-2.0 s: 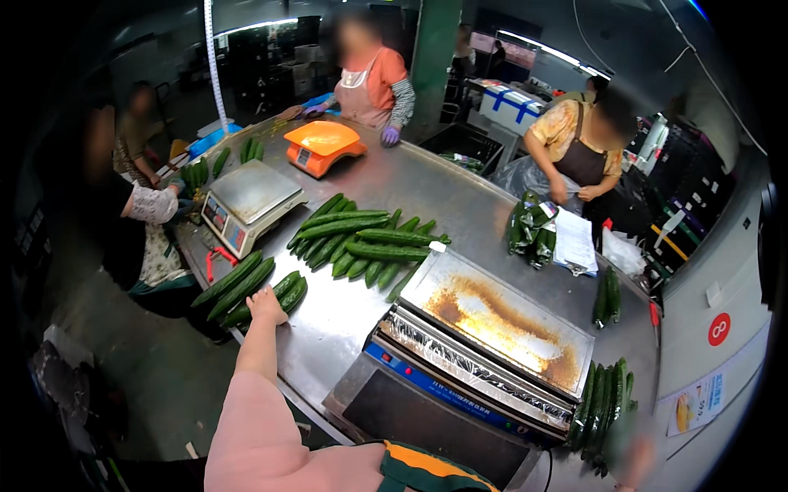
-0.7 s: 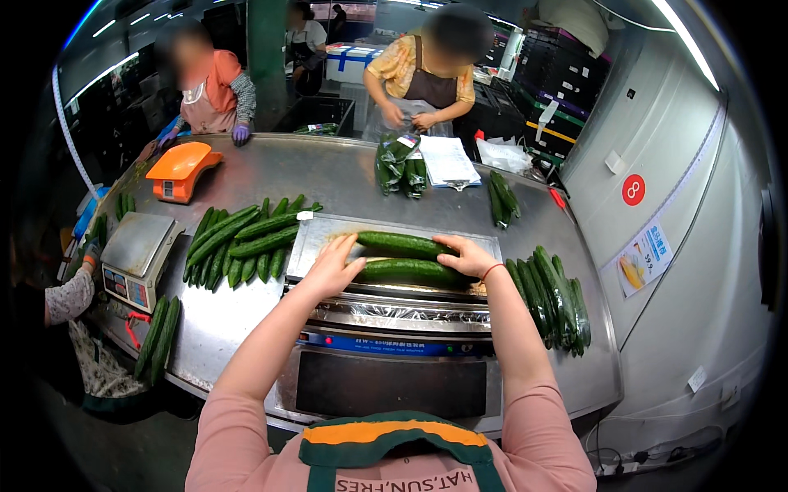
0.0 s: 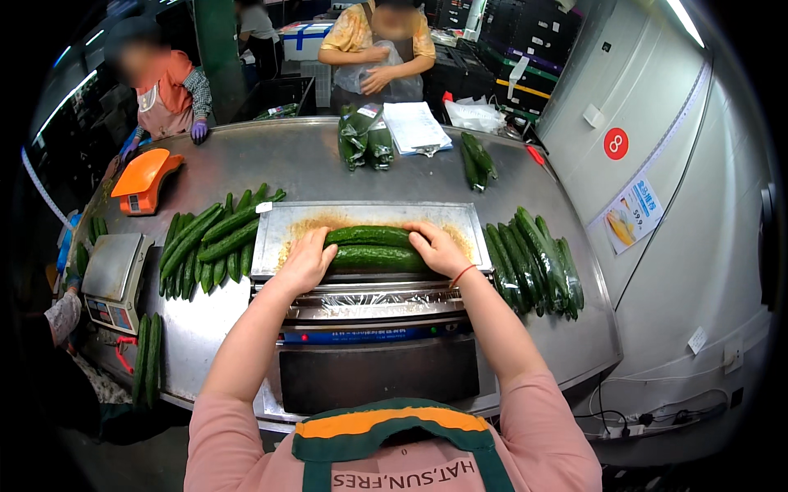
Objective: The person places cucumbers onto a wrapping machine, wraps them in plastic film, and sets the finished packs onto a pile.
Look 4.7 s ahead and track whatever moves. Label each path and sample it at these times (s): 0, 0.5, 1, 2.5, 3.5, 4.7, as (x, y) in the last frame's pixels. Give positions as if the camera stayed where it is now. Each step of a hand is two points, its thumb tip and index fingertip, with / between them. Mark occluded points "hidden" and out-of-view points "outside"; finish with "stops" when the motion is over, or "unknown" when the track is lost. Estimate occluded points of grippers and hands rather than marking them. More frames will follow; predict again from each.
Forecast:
pair of green cucumbers: (372, 248) (368, 251) (368, 251) (365, 372) (383, 340) (414, 336)
clear plastic wrapping film: (369, 301) (370, 304) (368, 273) (385, 289) stops
left hand: (334, 249)/(324, 228) (270, 302)/(264, 307) (225, 254)/(230, 267) (340, 388)/(325, 351) (347, 364)/(370, 315) (380, 347)/(420, 298)
right hand: (412, 237)/(407, 226) (473, 289)/(491, 298) (512, 233)/(505, 244) (409, 397)/(412, 350) (412, 354)/(413, 307) (420, 356)/(426, 298)

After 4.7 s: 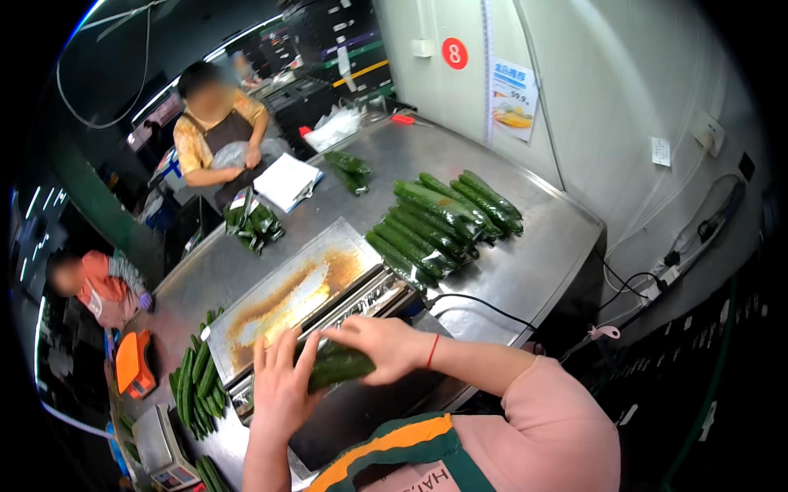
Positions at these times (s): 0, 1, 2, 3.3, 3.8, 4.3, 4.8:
pair of green cucumbers: (335, 363) (333, 298) (437, 175) (491, 198) stops
pair of green cucumbers: (207, 373) (207, 373) hidden (187, 338) (304, 307) (299, 312) (299, 312)
clear plastic wrapping film: (363, 307) (363, 307) (363, 307) (363, 307) (363, 307) (341, 348) (330, 345)
left hand: (319, 385)/(308, 334) (311, 330)/(301, 290) (241, 418)/(231, 407) (210, 363)/(185, 347) (301, 329)/(285, 297) (243, 398)/(241, 407) (252, 388)/(255, 393)
right hand: (365, 372)/(327, 327) (372, 348)/(366, 291) (459, 204)/(467, 174) (508, 280)/(507, 273) (320, 286)/(316, 269) (399, 270)/(418, 273) (390, 284)/(405, 283)

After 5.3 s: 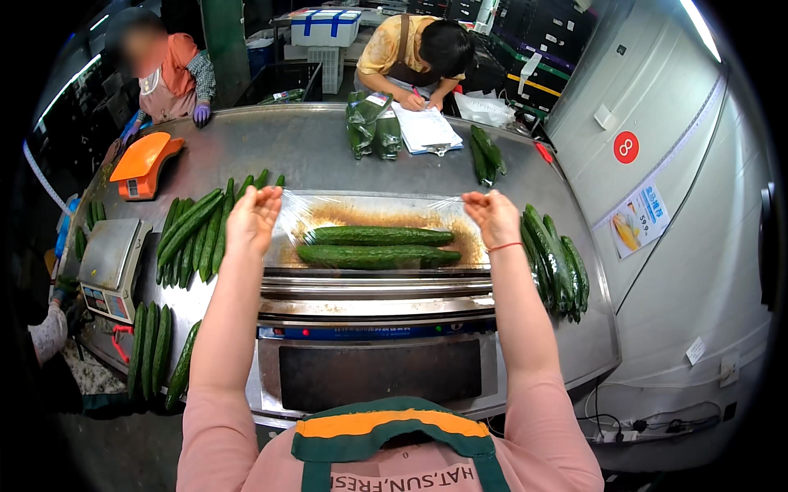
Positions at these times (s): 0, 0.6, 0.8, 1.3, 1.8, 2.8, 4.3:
pair of green cucumbers: (378, 247) (378, 252) (377, 260) (374, 362) (327, 321) (420, 314) (573, 263)
pair of green cucumbers: hidden hidden hidden hidden hidden (235, 388) (194, 336)
clear plastic wrapping film: (374, 228) (383, 261) (384, 274) (399, 327) stops
left hand: (250, 191)/(262, 196) (337, 280)/(330, 228) (337, 285)/(328, 243) (339, 377)/(325, 342) (255, 287)/(278, 272) (394, 379)/(391, 306) (192, 353)/(165, 339)
right hand: (490, 193)/(481, 199) (416, 271)/(423, 228) (421, 284)/(426, 240) (426, 386)/(422, 346) (377, 372)/(388, 341) (470, 304)/(462, 264) (578, 276)/(588, 274)

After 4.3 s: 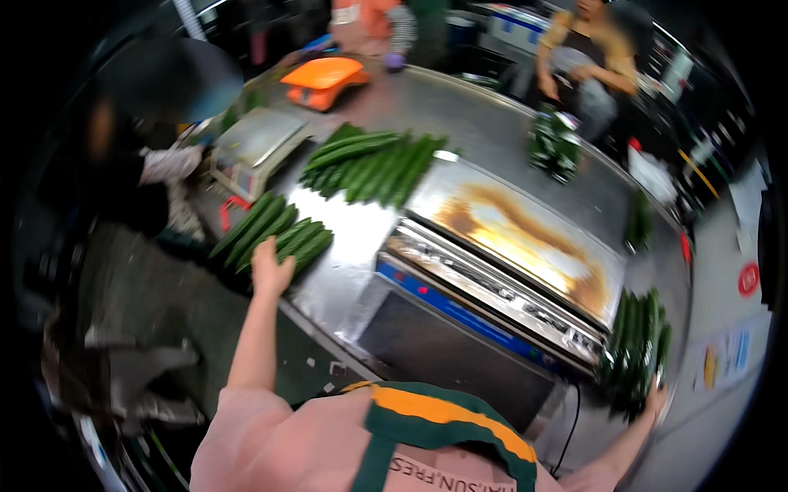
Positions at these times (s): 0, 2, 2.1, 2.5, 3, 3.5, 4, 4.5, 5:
pair of green cucumbers: (302, 247) (516, 248) (522, 251) (519, 251) (519, 251) (510, 255) (504, 274) (440, 351) (434, 309)
clear plastic wrapping film: (492, 289) (492, 289) (492, 289) (493, 295) (504, 277) (507, 264) (498, 289) (485, 284) (485, 284)
left hand: (290, 260)/(270, 237) (483, 231)/(482, 205) (471, 227)/(471, 199) (399, 243)/(388, 246) (385, 210)/(384, 222) (464, 233)/(471, 205) (462, 274)/(469, 231) (395, 294)/(418, 293) (438, 386)/(453, 375)
right hand: (653, 371)/(661, 375) (553, 263)/(560, 244) (570, 267)/(573, 253) (584, 330)/(590, 350) (632, 309)/(624, 316) (559, 273)/(572, 264) (537, 312)/(557, 268) (465, 400)/(492, 357) (468, 364)/(512, 325)

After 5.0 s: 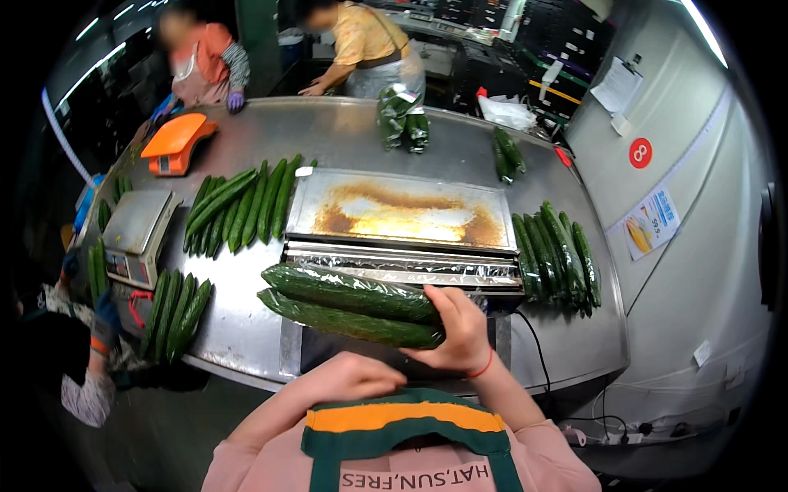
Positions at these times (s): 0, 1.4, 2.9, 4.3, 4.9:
pair of green cucumbers: (353, 306) (507, 197) hidden hidden hidden
pair of green cucumbers: hidden (235, 324) (346, 203) (399, 226) (399, 226)
clear plastic wrapping film: (412, 266) (412, 266) (412, 266) (396, 273) (396, 204)
left hand: (392, 372)/(400, 356) (315, 278)/(303, 239) (337, 193)/(301, 174) (300, 262)/(293, 268) (285, 158)/(292, 165)
right hand: (407, 340)/(427, 288) (507, 257)/(530, 230) (420, 237)/(410, 178) (494, 271)/(506, 279) (508, 182)/(499, 186)

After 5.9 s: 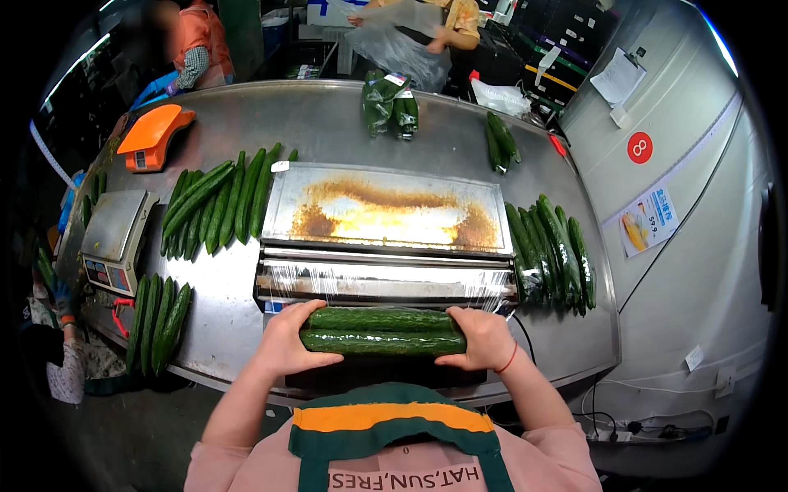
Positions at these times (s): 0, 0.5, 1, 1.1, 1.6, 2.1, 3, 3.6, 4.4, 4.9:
pair of green cucumbers: (383, 332) (326, 343) (347, 308) (323, 331) (400, 307) (318, 283) (528, 198) (534, 239) (538, 249) (538, 249)
pair of green cucumbers: hidden hidden hidden hidden hidden hidden (197, 327) (193, 326) (360, 211) (390, 226)
clear plastic wrapping film: (385, 293) (407, 270) stops
left hand: (337, 354)/(321, 301) (243, 313)/(275, 296) (344, 372)/(360, 322) (320, 352)/(337, 290) (401, 380)/(400, 302) (303, 327)/(343, 291) (354, 300)/(342, 254) (221, 327)/(198, 298) (265, 214)/(255, 193) (343, 220)/(335, 197)
right hand: (436, 356)/(449, 308) (386, 387)/(393, 341) (435, 328)/(440, 289) (437, 332)/(433, 294) (429, 350)/(458, 253) (383, 332)/(402, 253) (531, 261)/(554, 227) (535, 245)/(538, 232) (432, 241)/(414, 189) (432, 221)/(435, 208)

